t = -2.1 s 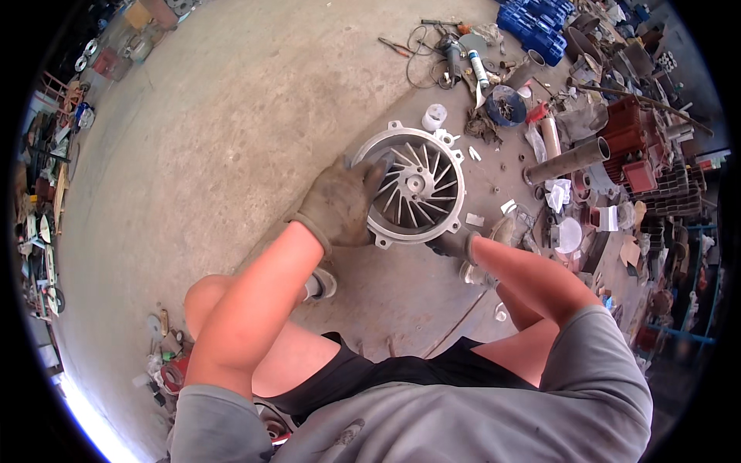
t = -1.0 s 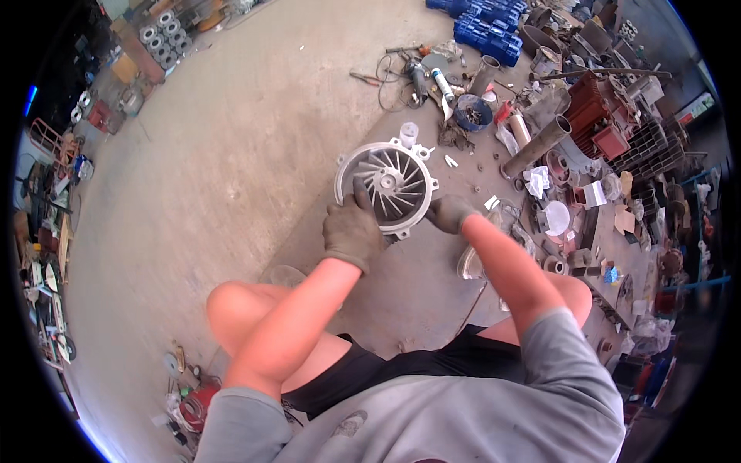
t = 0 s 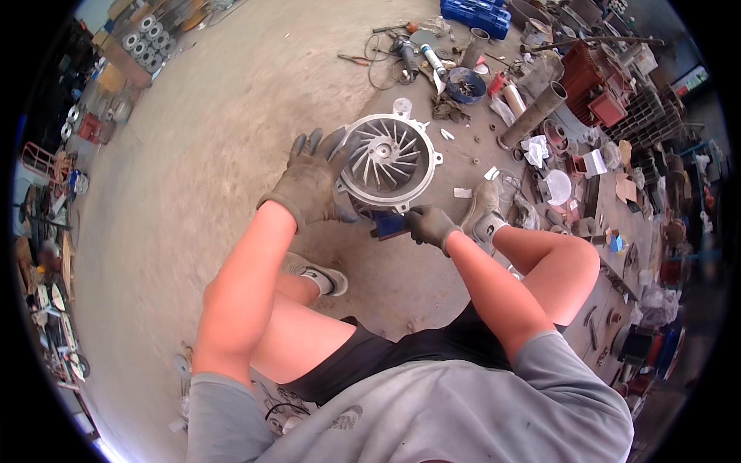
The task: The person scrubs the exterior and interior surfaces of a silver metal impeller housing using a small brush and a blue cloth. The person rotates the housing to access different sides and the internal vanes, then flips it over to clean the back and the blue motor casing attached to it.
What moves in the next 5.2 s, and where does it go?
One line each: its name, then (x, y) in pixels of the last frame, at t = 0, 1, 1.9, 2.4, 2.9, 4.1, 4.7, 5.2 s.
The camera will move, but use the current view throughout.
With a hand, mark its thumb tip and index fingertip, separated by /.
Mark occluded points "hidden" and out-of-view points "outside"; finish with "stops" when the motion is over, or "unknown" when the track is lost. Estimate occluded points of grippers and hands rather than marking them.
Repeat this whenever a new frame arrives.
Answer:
small silver wrench: (404, 213) (407, 219) hidden hidden hidden (429, 228) (391, 213) hidden
left hand: (359, 203)/(355, 138) (374, 207)/(374, 133) (392, 209)/(356, 154) (381, 203)/(356, 142) (385, 206)/(356, 143) (424, 193)/(362, 164) (366, 201)/(380, 140) (371, 193)/(373, 137)
right hand: (408, 215)/(405, 223) (402, 219)/(402, 233) (406, 204)/(392, 202) (401, 210)/(399, 227) (392, 215)/(389, 228) (428, 228)/(423, 243) (392, 215)/(391, 225) (389, 209)/(392, 218)

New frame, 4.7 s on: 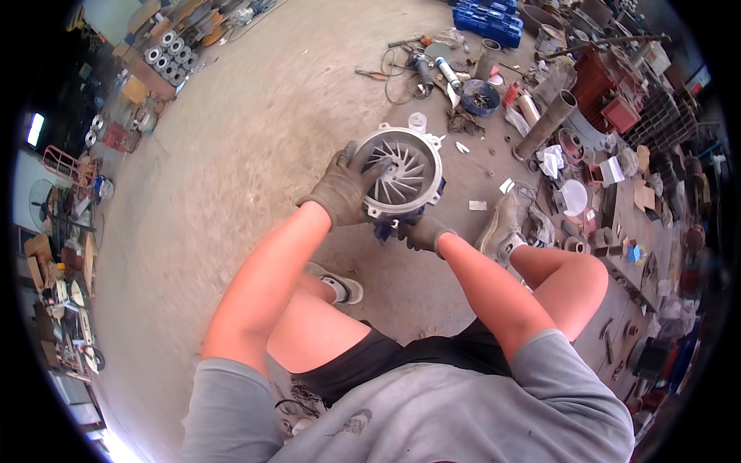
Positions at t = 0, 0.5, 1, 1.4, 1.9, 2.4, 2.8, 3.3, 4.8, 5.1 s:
silver impeller housing with blue motor: (397, 175) (398, 173) (399, 172) (399, 171) (395, 174) (395, 172) (403, 171) (388, 177) (332, 251) (327, 253)
small silver wrench: (398, 226) hidden hidden hidden hidden hidden (463, 252) (459, 290) stops
left hand: (373, 215)/(385, 157) (378, 207)/(379, 154) (378, 206)/(379, 153) (374, 205)/(372, 155) (371, 204)/(373, 159) (398, 212)/(367, 162) (399, 217)/(368, 160) (350, 132)/(362, 147) (285, 230)/(307, 236) (280, 236)/(300, 245)
right hand: (401, 228)/(401, 237) (398, 223)/(401, 231) (394, 222)/(400, 231) (391, 219)/(399, 226) (403, 223)/(412, 229) (417, 208)/(427, 213) (454, 250)/(461, 253) (450, 156)/(443, 167) (355, 203)/(362, 208) (343, 220)/(355, 215)

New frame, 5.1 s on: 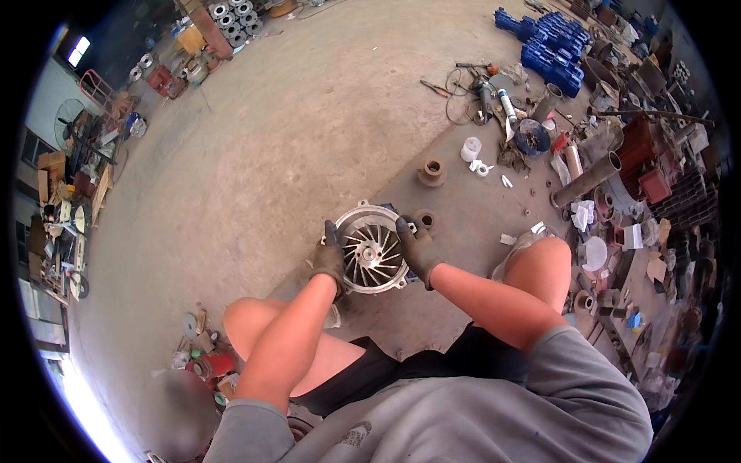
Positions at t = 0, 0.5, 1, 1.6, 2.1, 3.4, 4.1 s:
silver impeller housing with blue motor: (370, 249) (379, 250) (366, 273) (352, 238) (324, 217) (339, 224) (322, 238)
left hand: (327, 220)/(341, 234) (358, 214)/(351, 230) (373, 253)/(367, 243) (358, 206)/(352, 185) (273, 191)/(275, 195) (293, 193)/(286, 202) (260, 233)/(267, 231)
right hand: (399, 221)/(407, 220) (404, 244)/(417, 232) (396, 294)/(384, 278) (360, 258)/(363, 244) (287, 194)/(301, 194) (392, 262)/(388, 243) (384, 234)/(390, 228)

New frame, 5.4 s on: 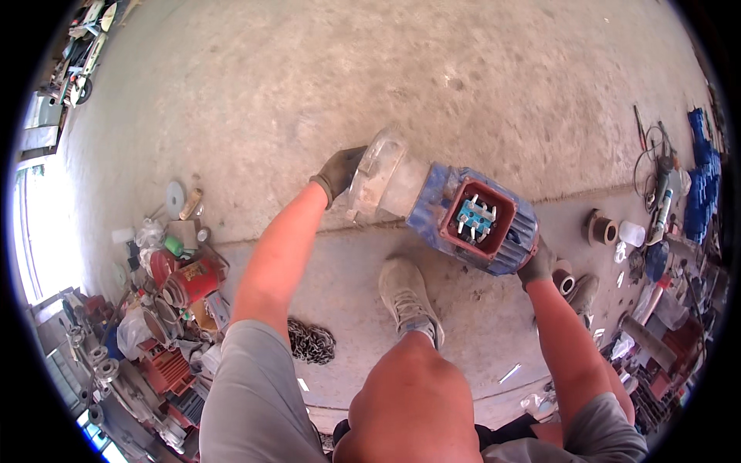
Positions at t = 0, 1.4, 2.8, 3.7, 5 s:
silver impeller housing with blue motor: (446, 206) (434, 212) (423, 212) (487, 200) (487, 200)
small silver wrench: (509, 373) (509, 373) (509, 373) hidden (436, 415)
left hand: (371, 154)/(378, 151) (356, 158)/(365, 155) (321, 150)/(331, 154) (375, 406)/(370, 404) (653, 319)/(664, 284)
right hand: (514, 245)/(522, 235) (510, 254)/(516, 247) (554, 273)/(555, 267) (639, 296)/(641, 284) (454, 429)/(449, 426)

